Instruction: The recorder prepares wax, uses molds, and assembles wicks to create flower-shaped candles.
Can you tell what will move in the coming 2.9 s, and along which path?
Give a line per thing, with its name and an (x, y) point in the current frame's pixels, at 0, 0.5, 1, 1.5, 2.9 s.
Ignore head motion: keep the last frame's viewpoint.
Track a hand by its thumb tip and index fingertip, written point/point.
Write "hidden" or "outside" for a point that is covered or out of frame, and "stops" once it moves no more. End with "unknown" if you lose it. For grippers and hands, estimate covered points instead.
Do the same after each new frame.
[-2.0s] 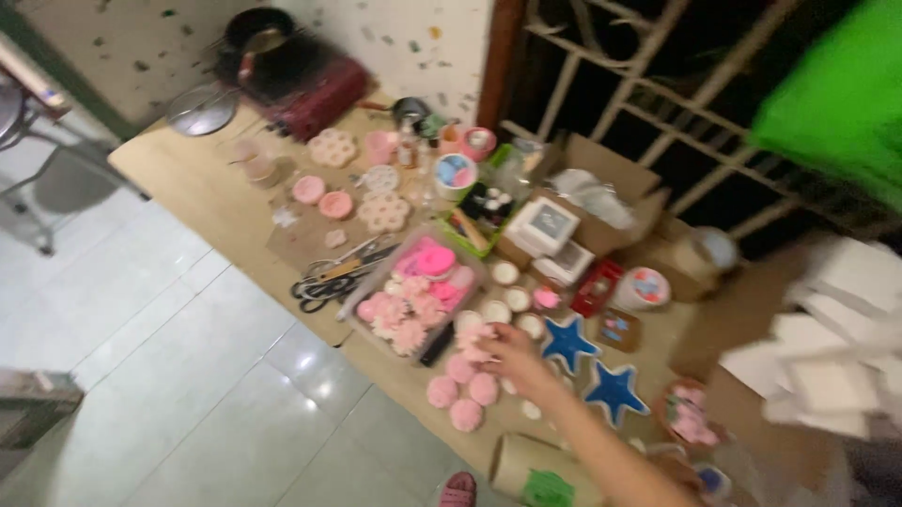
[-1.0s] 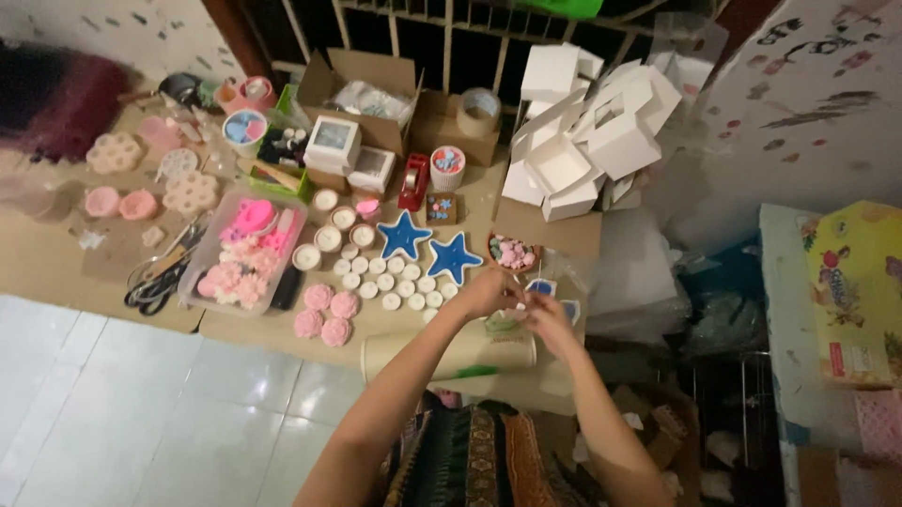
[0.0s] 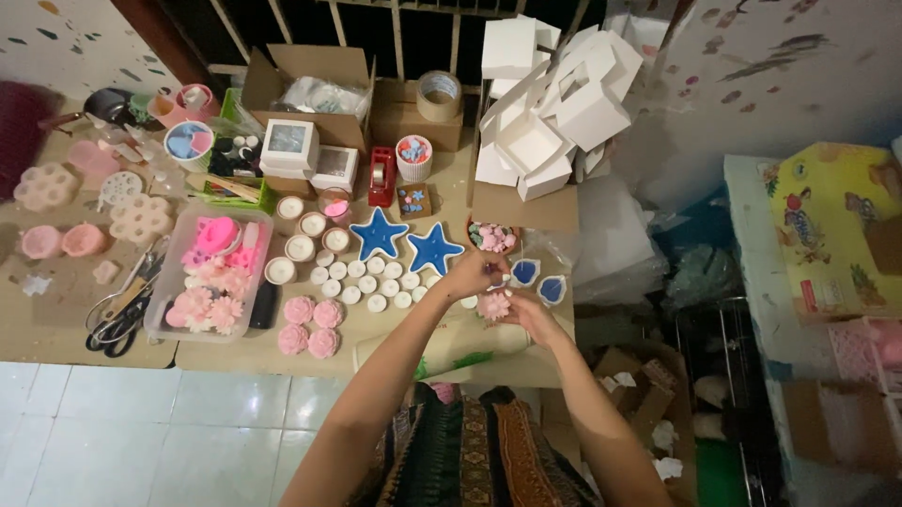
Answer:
pink flower candle: (493, 304) (491, 307) (491, 313) (490, 314) (511, 333)
left hand: (504, 278)/(507, 276) (503, 285)/(507, 281) (500, 275)/(502, 273) (497, 276)/(499, 271) (503, 334)/(502, 328)
right hand: (509, 291)/(492, 292) (503, 295)/(494, 293) (511, 295)/(491, 299) (494, 326)/(503, 270) (533, 323)/(527, 327)

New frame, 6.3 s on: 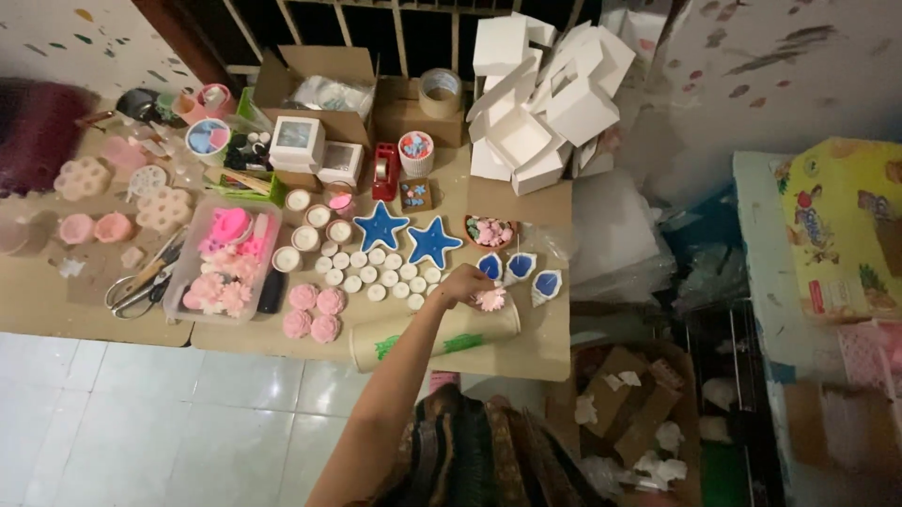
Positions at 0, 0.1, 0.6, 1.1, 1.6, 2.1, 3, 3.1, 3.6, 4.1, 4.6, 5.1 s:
pink flower candle: (490, 299) (488, 298) (490, 295) (485, 292) (483, 295) (487, 264) (498, 249) (496, 251) (479, 265) (492, 288) (491, 343) (483, 303)
black-handled scissors: hidden hidden (573, 350) (544, 339) (512, 342) (531, 348) (524, 356) stops
piece of clear plastic film: hidden hidden hidden hidden hidden (496, 291) (508, 271) (503, 273) (498, 280) (501, 288) (494, 333) (513, 293)
left hand: (497, 287)/(495, 291) (494, 286)/(493, 288) (495, 282)/(492, 286) (490, 280)/(488, 286) (489, 279)/(488, 286) (488, 249)/(498, 257) (486, 240)/(492, 238) (484, 242)/(490, 240) (470, 250)/(480, 252) (476, 274)/(492, 272) (482, 318)/(510, 334) (483, 305)/(494, 299)
right hand: outside/(621, 481) (621, 476)/(619, 441) (582, 383)/(599, 353) (561, 365)/(569, 342) (519, 364)/(532, 342) (528, 368)/(544, 357) (530, 292)/(526, 270) (505, 289)/(510, 276) (512, 294)/(514, 296) (505, 288)/(510, 281) (489, 330)/(498, 313) (535, 302)/(539, 280)

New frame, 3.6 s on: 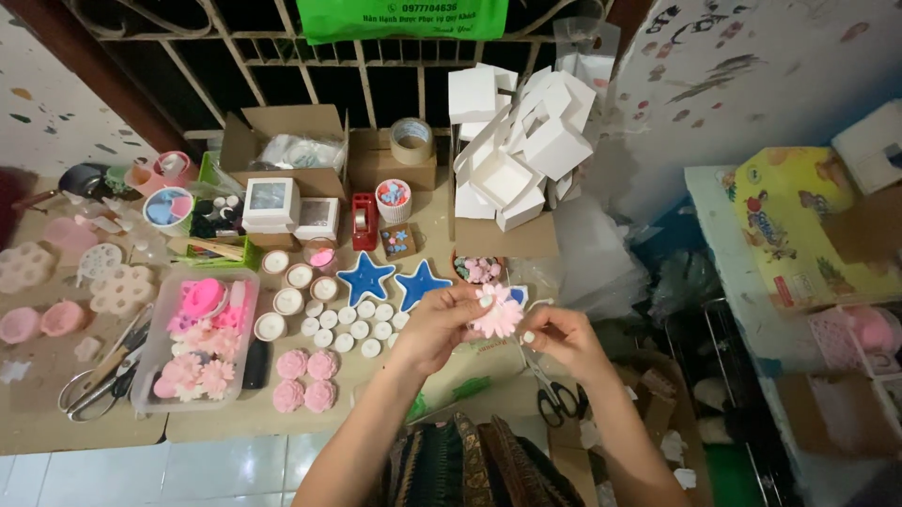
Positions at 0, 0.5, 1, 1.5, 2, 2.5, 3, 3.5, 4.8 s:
pink flower candle: (496, 313) (513, 334) (524, 390) (510, 351) (507, 339) (511, 347) (517, 351) stops
piece of clear plastic film: (513, 324) (520, 333) (528, 380) (538, 337) (519, 335) (533, 340) (521, 347) (512, 358) (516, 348)
left hand: (485, 299)/(495, 300) (496, 322)/(508, 318) (513, 366)/(538, 377) (511, 353)/(518, 345) (509, 349)/(504, 333) (515, 363)/(506, 341) (518, 368)/(516, 343) (509, 371)/(527, 330) (510, 362)/(512, 342)
right hand: (526, 336)/(528, 337) (522, 331)/(526, 324) (525, 378)/(532, 360) (562, 343)/(562, 321) (531, 343)/(539, 333) (557, 328)/(565, 325) (524, 338)/(524, 324) (517, 348)/(491, 338) (512, 346)/(523, 334)

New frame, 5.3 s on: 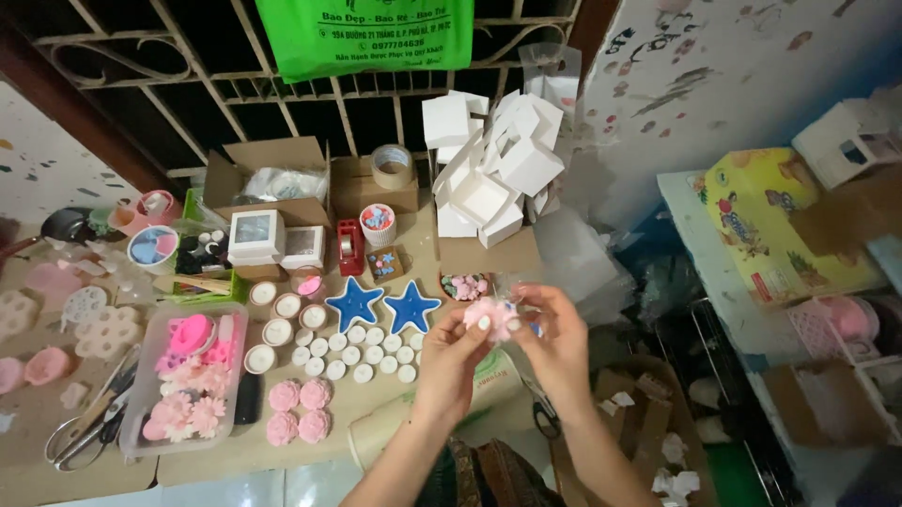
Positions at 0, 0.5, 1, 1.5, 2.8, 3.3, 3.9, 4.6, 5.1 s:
pink flower candle: (490, 318) (483, 320) (493, 324) (491, 327) (502, 349) (516, 361) (484, 321) stops
piece of clear plastic film: (507, 308) (505, 303) (496, 325) (494, 329) (505, 344) (516, 361) (500, 323) (513, 311) (496, 315)
left hand: (483, 322)/(487, 310) (474, 321)/(471, 309) (481, 323)/(487, 308) (481, 321)/(486, 314) (483, 340)/(501, 325) (514, 361)/(517, 327) (476, 324)/(481, 307) (485, 321)/(488, 304) (484, 316)/(489, 301)
right hand: (513, 315)/(522, 297) (527, 290)/(522, 291) (504, 313)/(485, 315) (504, 324)/(485, 322) (518, 328)/(512, 322) (517, 338)/(496, 321) (514, 338)/(533, 320) (545, 299)/(552, 296) (501, 303)/(505, 297)

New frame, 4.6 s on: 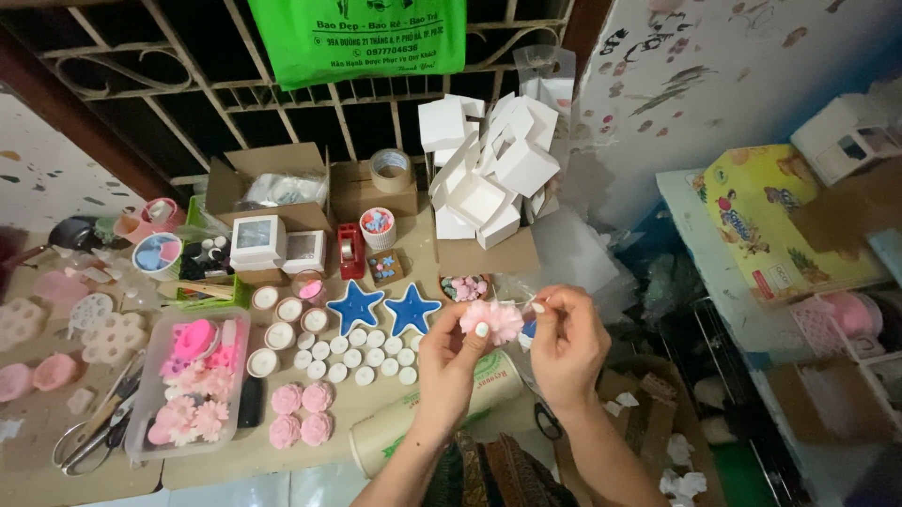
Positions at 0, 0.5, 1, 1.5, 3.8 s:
pink flower candle: (492, 321) (487, 320) (493, 335) (460, 310) (223, 384)
piece of clear plastic film: (510, 314) (493, 318) (493, 335) (461, 311) (223, 384)
left hand: (482, 324)/(485, 307) (481, 319)/(487, 304) (491, 336)/(501, 308) (456, 308)/(456, 292) (226, 392)/(233, 387)
right hand: (541, 302)/(548, 299) (499, 306)/(503, 300) (498, 314)/(470, 304) (485, 336)/(492, 289) (563, 382)/(560, 374)

